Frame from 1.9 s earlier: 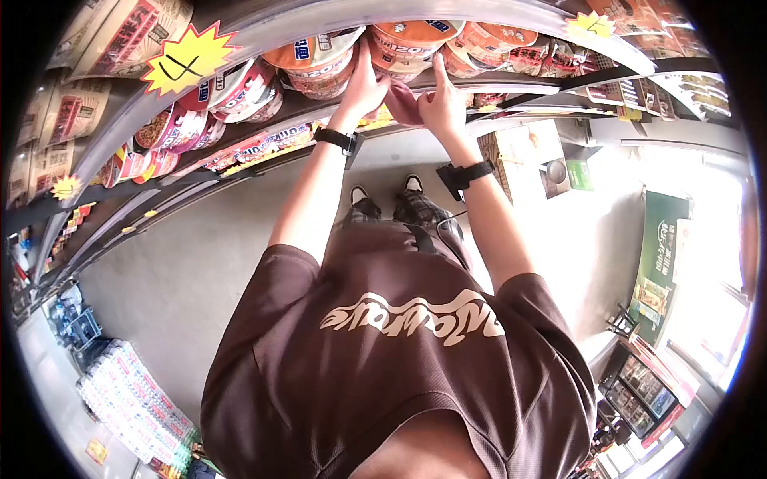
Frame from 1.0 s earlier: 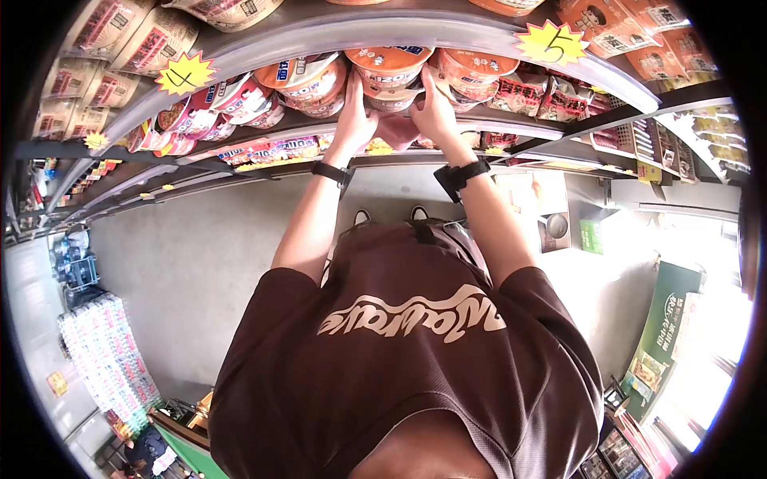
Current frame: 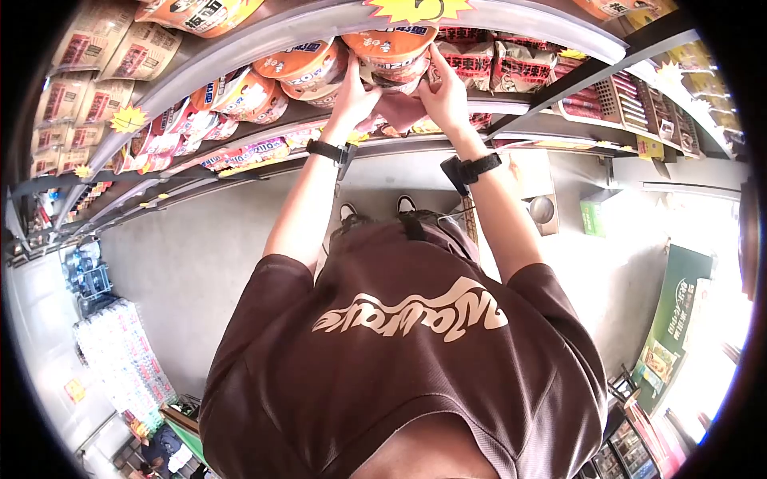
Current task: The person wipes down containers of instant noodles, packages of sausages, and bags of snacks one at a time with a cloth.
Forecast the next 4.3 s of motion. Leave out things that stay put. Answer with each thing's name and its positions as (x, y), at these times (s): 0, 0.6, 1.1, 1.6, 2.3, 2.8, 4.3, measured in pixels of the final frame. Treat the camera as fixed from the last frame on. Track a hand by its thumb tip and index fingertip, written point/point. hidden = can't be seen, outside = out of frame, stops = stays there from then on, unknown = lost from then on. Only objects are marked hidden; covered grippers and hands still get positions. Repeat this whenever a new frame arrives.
pink cloth: (399, 111) (403, 117) (399, 120) (394, 117) (392, 123) (400, 121) (410, 125)
left hand: (378, 85)/(349, 44) (382, 97)/(344, 54) (381, 97)/(348, 57) (370, 102)/(340, 63) (376, 93)/(347, 51) (380, 99)/(350, 59) (388, 110)/(364, 66)
right hand: (423, 81)/(435, 41) (422, 88)/(434, 47) (419, 93)/(434, 57) (418, 94)/(427, 60) (415, 107)/(419, 72) (421, 96)/(434, 58) (420, 89)/(432, 49)

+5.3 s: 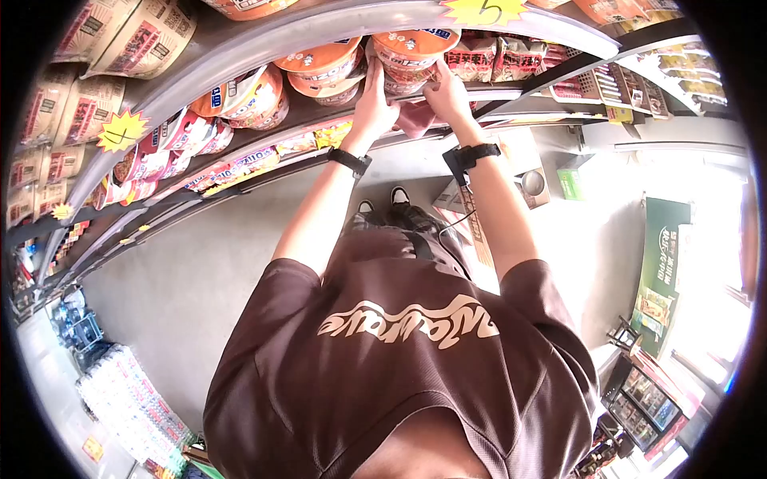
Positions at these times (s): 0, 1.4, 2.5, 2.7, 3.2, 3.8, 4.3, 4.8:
pink cloth: (415, 117) (495, 96) (481, 61) (488, 65) (496, 72) (535, 58) (554, 29) (568, 29)
stack of orange-lidded noodle bowls: (410, 60) (338, 66) stops
left hand: (393, 96)/(375, 54) (473, 64)/(478, 58) (457, 47)/(464, 35) (471, 50)/(478, 39) (468, 67)/(476, 59) (515, 60)/(502, 66) outside outside/(535, 3)
right hand: (427, 84)/(435, 56) (501, 94)/(501, 81) (498, 62)/(502, 46) (497, 65)/(503, 58) (520, 79)/(523, 69) (563, 67)/(576, 57) (570, 14)/outside (587, 25)/(605, 1)

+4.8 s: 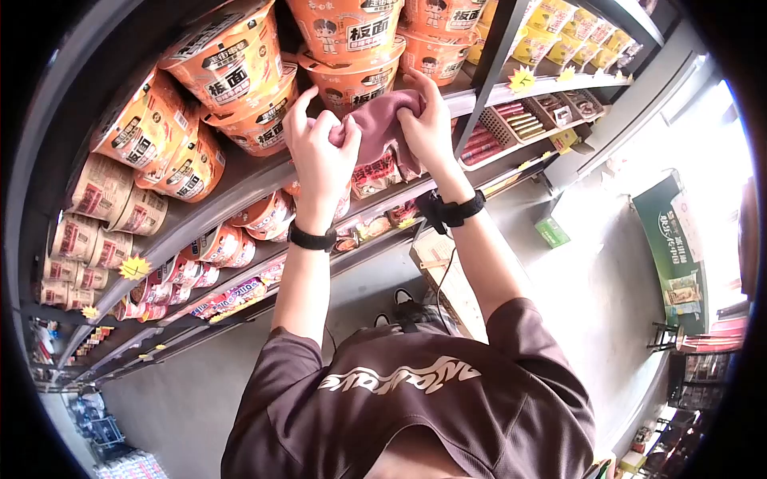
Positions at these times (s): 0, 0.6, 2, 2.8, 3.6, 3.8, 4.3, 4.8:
pink cloth: (381, 126) (441, 128) (454, 113) (457, 87) (455, 148) (461, 191) (528, 231) (639, 282)
stack of large orange noodle tubs: (439, 34) (439, 35) (446, 25) (448, 10) (455, 34) stops
left hand: (349, 116)/(335, 130) (443, 83)/(423, 93) (442, 87)/(427, 99) (457, 44)/(438, 50) (419, 127)/(409, 126) (421, 181)/(413, 177) (492, 240)/(493, 221) (627, 277)/(629, 269)
right hand: (406, 104)/(415, 68) (451, 81)/(475, 56) (469, 96)/(480, 64) (469, 53)/(482, 24) (502, 123)/(502, 105) (509, 178)/(510, 156) (562, 235)/(565, 216) (650, 277)/(652, 267)

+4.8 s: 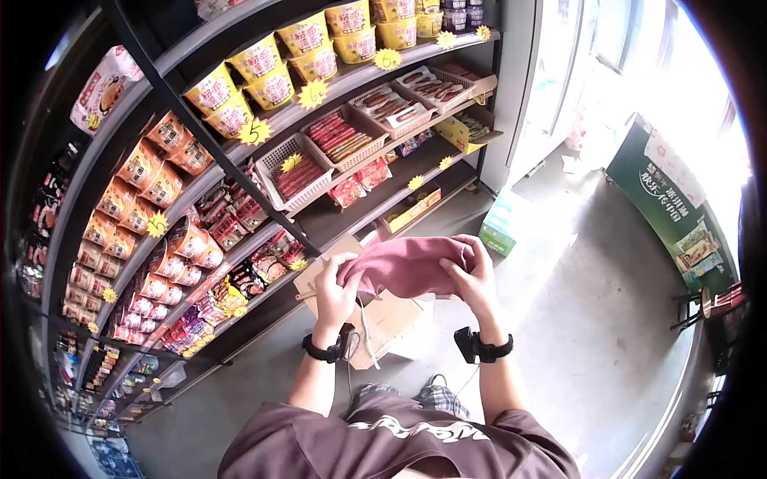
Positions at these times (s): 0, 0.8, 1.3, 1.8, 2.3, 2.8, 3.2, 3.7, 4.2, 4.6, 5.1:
pink cloth: (405, 266) (410, 176) (413, 106) (394, 57) (382, 64) (383, 63) (382, 60) (340, 78) (342, 80) (327, 82) (304, 97)
left hand: (360, 263)/(354, 253) (369, 205)/(378, 191) (385, 111)/(381, 111) (359, 56)/(352, 47) (352, 57)/(327, 42) (355, 60)/(334, 40) (354, 58)/(336, 39) (308, 70)/(287, 56) (310, 69)/(296, 54) (287, 83)/(270, 70) (266, 92)/(241, 88)
right hand: (445, 254)/(451, 237) (440, 151)/(438, 143) (418, 79)/(419, 74) (396, 33)/(395, 25) (375, 45)/(374, 23) (380, 47)/(380, 23) (379, 43)/(382, 21) (331, 57)/(333, 36) (332, 59)/(334, 39) (325, 63)/(321, 55) (288, 75)/(287, 57)

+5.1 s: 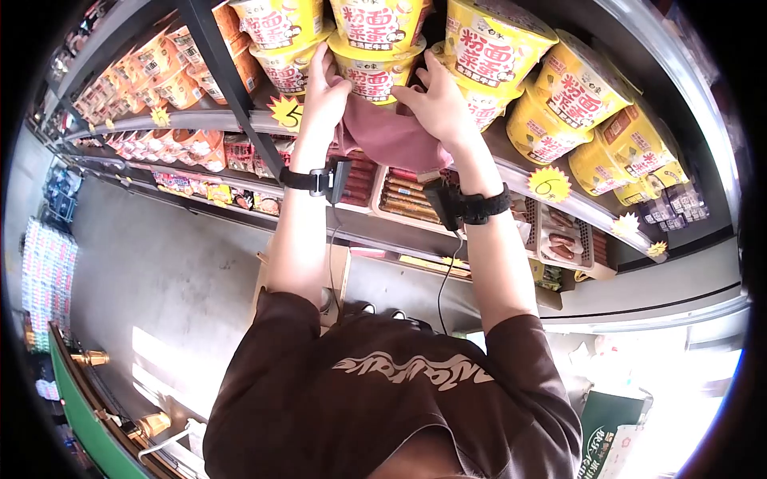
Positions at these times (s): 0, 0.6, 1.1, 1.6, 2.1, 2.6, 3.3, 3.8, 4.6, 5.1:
pink cloth: (391, 137) (389, 134) (380, 134) (378, 144) (425, 172) (541, 214) (548, 195) (547, 190) (592, 219) (599, 225)
left hand: (349, 77)/(325, 40) (351, 81)/(331, 37) (343, 83)/(309, 41) (344, 91)/(320, 44) (374, 122)/(391, 89) (513, 159)/(532, 143) (536, 137)/(536, 89) (546, 123)/(545, 72) (582, 165)/(598, 130) (601, 176)/(614, 134)
right hand: (391, 87)/(429, 48) (392, 86)/(429, 50) (383, 84)/(426, 48) (396, 97)/(441, 60) (468, 158)/(488, 137) (593, 197)/(598, 194) (577, 156)/(599, 134) (575, 143)/(600, 124) (629, 190)/(644, 180) (627, 189)/(646, 171)

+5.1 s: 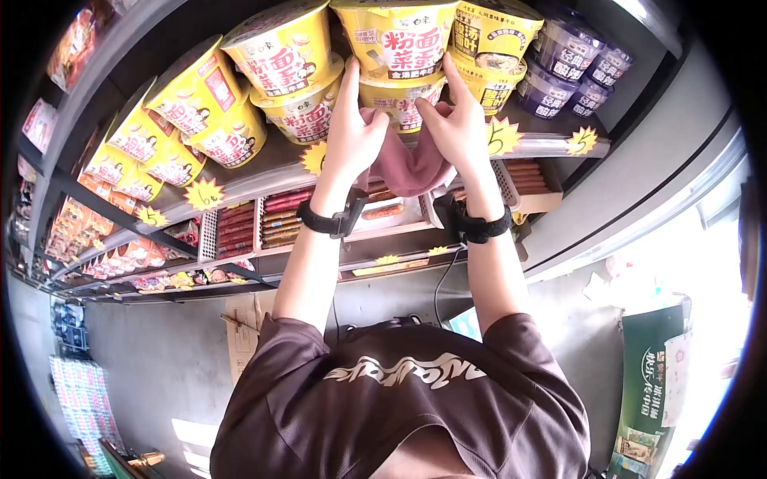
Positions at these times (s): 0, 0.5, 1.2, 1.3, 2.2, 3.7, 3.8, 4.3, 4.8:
pink cloth: (410, 165) (412, 170) (434, 187) (448, 183) (502, 156) (504, 154) (502, 157) (508, 165) (517, 167)
stack of small yellow noodle cups: (491, 54) (491, 54) (491, 54) (491, 54) (496, 64) (497, 64) (493, 68) (499, 75) (506, 74)
left hand: (377, 109)/(353, 56) (383, 112)/(355, 60) (395, 129)/(390, 76) (407, 130)/(405, 79) (485, 113)/(457, 60) (480, 106)/(466, 50) (484, 112)/(465, 55) (488, 118)/(470, 57) (485, 117)/(458, 66)
right hand: (422, 99)/(451, 57) (418, 108)/(445, 64) (445, 128)/(475, 88) (473, 127)/(500, 95) (520, 98)/(530, 63) (525, 99)/(535, 64) (524, 103)/(534, 67) (524, 109)/(536, 70) (532, 114)/(542, 70)

